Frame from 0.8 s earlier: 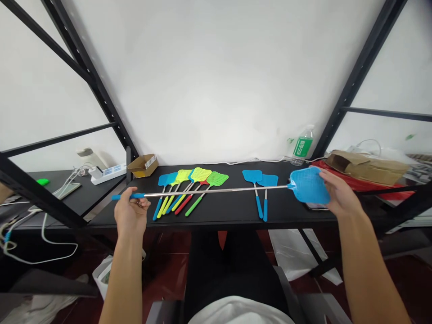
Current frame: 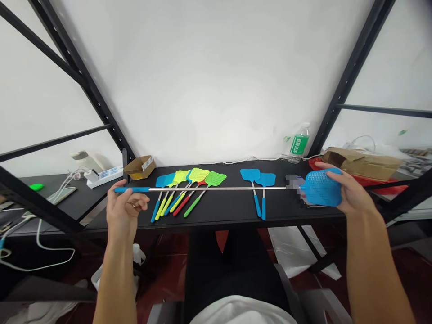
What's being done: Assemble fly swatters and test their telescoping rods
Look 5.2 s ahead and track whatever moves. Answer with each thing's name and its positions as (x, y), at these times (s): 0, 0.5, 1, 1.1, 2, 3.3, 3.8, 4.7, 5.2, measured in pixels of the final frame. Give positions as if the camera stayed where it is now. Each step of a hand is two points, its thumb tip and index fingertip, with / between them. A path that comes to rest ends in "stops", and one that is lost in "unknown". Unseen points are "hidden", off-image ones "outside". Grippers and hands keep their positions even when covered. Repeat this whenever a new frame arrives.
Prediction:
blue fly swatter: (228, 188) (239, 188) (238, 188) (237, 190) (239, 185) (234, 186) (231, 191) (235, 178) (241, 186)
left hand: (134, 191)/(127, 183) (157, 198)/(138, 186) (155, 201)/(136, 185) (153, 199)/(133, 185) (182, 201)/(161, 188) (180, 190)/(161, 189) (193, 193)/(178, 193) (223, 205)/(223, 215) (251, 203)/(238, 196)
right hand: (325, 172)/(316, 164) (342, 172)/(334, 164) (345, 176)/(343, 169) (347, 178)/(347, 170) (320, 171)/(320, 166) (301, 172)/(300, 166) (280, 176)/(278, 171) (288, 170)/(287, 167) (280, 172)/(277, 171)

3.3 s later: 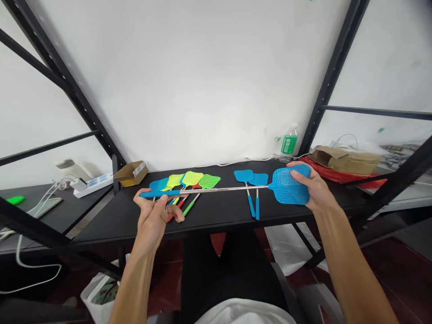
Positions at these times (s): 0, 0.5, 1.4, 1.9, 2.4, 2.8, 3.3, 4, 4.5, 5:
blue fly swatter: (227, 189) (224, 193) (228, 180) (235, 188) stops
green fly swatter: (198, 194) (198, 194) (198, 194) (198, 194) (200, 194) (226, 182) (250, 194) (241, 204) (244, 193) (238, 187)
left hand: (171, 196)/(152, 196) (185, 198)/(170, 199) (217, 208)/(218, 218) (245, 204)/(232, 198) (190, 213)/(186, 215) (210, 203)/(209, 206) (232, 214)/(232, 209) (224, 218)/(224, 230) (204, 211)/(205, 212) (180, 205)/(183, 203)
right hand: (290, 172)/(289, 167) (270, 177)/(269, 172) (278, 171)/(278, 168) (271, 172)/(269, 172) (264, 175)/(261, 176) (237, 190)/(235, 204) (246, 185)/(244, 199) (238, 193)/(251, 208) (260, 176)/(274, 191) (274, 169)/(288, 184)

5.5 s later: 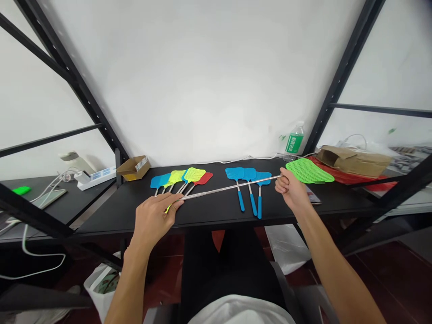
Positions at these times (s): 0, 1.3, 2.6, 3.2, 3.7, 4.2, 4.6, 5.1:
green fly swatter: (240, 185) (230, 184) (231, 185) (227, 185) (239, 177) (232, 185) (245, 198) (237, 193)
left hand: (178, 200)/(181, 198) (173, 202)/(174, 199) (186, 188)/(188, 194) (179, 189)/(180, 189) (164, 186)/(164, 188) (154, 190)/(153, 187) (165, 206)/(168, 203) (188, 201)/(190, 201)
right hand: (280, 166)/(289, 182) (278, 167)/(268, 170) (271, 173)/(265, 179) (274, 172)/(268, 178) (307, 163)/(299, 166) (318, 179)/(320, 175) (327, 189)/(323, 187) (285, 186)/(276, 184)

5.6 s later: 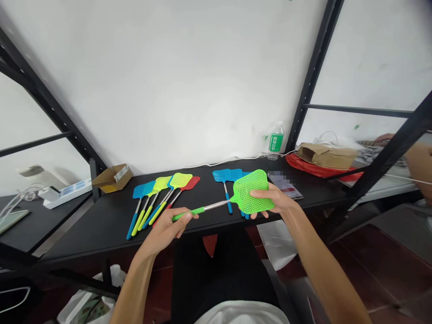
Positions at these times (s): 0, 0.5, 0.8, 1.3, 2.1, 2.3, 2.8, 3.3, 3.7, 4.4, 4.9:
green fly swatter: (225, 202) (234, 199) (213, 179) (225, 185) (215, 189) stops
red fly swatter: (177, 195) (177, 195) (177, 195) (177, 195) (190, 195) (202, 184) (234, 191) (235, 198) (236, 197) (235, 185) (232, 184)
left hand: (193, 213)/(198, 219) (201, 215)/(202, 225) (202, 202)/(200, 221) (215, 206)/(209, 203) (179, 207)/(179, 210) (186, 204)/(187, 203) (202, 213)/(207, 203) (211, 219)/(212, 215) (211, 218)/(205, 234) (175, 211)/(177, 208) (163, 208)/(165, 205)
right hand: (249, 195)/(237, 192) (253, 181)/(246, 179) (274, 167)/(271, 162) (266, 169)/(262, 165) (247, 179)/(243, 177) (239, 183)/(233, 185) (236, 183)/(239, 199) (231, 190)/(241, 207) (231, 192)/(242, 207) (255, 169)/(267, 183) (265, 165)/(268, 182)

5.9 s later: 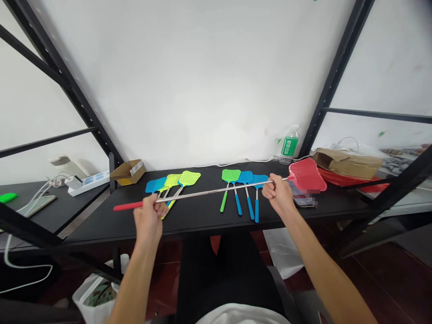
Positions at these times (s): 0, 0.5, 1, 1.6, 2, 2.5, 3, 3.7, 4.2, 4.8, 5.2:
red fly swatter: (224, 190) (220, 189) (224, 191) (232, 207) (197, 191) (209, 206) (236, 197) (218, 185) (221, 188) stops
left hand: (161, 194)/(155, 210) (145, 196)/(138, 212) unknown
right hand: (269, 173)/(275, 189) (282, 170)/(288, 185) (276, 174)/(280, 188) (243, 191)/(241, 216) (251, 203)/(239, 191) (243, 196)/(237, 196) (260, 184)/(257, 187) (285, 169)/(274, 167) (275, 172)/(264, 171) (271, 174)/(262, 173) (265, 176)/(257, 177)

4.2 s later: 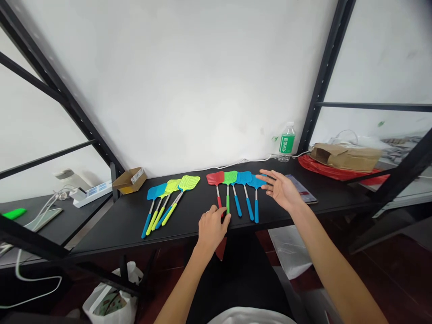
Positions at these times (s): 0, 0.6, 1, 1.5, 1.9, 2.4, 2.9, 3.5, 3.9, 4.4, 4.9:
neon yellow fly swatter: (180, 196) (178, 198) (183, 194) (240, 193) (240, 194) (231, 210) (227, 198) (224, 193) (219, 193) (220, 190) (208, 195)
left hand: (228, 214)/(226, 210) (170, 215)/(167, 213) (172, 208)/(170, 208) (205, 212)/(208, 207) (206, 213)/(206, 205) (212, 212)/(213, 234) (191, 206)/(192, 224) (166, 205)/(163, 225) (146, 209)/(142, 228) (143, 206)/(144, 217) (138, 203)/(134, 199)
right hand: (270, 172)/(261, 172) (267, 174)/(258, 174) (261, 177)/(253, 178) (246, 184)/(237, 189) (244, 186)/(248, 203) (234, 195)/(243, 215) (247, 182)/(258, 198) (264, 171)/(276, 186) (277, 168)/(290, 180) (285, 168)/(275, 166) (293, 173)/(291, 166)

